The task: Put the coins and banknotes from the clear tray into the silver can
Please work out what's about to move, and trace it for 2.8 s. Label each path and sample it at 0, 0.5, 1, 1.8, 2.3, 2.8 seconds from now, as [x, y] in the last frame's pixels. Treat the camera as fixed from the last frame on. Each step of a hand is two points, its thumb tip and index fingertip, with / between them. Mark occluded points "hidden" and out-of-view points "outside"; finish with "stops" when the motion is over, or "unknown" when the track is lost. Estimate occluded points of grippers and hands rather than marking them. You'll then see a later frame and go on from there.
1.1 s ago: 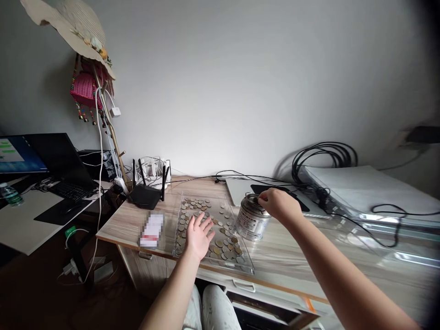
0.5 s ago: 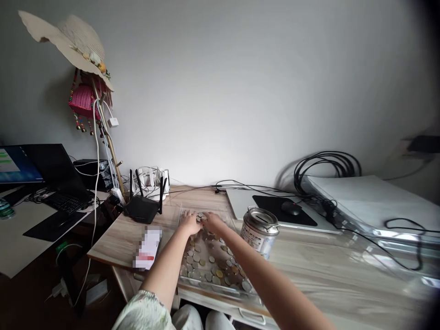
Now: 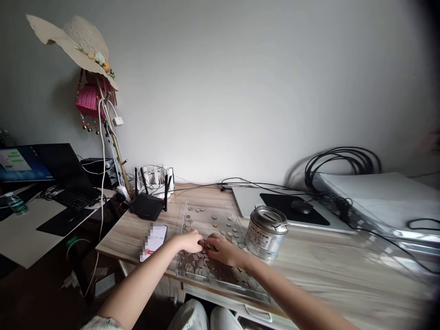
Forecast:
handful of coins: [203, 247] [201, 261] [202, 265] [208, 268] [209, 257] [210, 247]
left hand: [201, 248]/[202, 247] [197, 274]/[197, 267] [199, 280]/[202, 275] [207, 279]/[210, 276] [202, 253]/[206, 250] [204, 237]/[207, 238]
right hand: [206, 252]/[202, 247] [211, 278]/[204, 268] [212, 280]/[206, 277] [218, 283]/[219, 282] [218, 286]/[218, 283] [212, 243]/[214, 249]

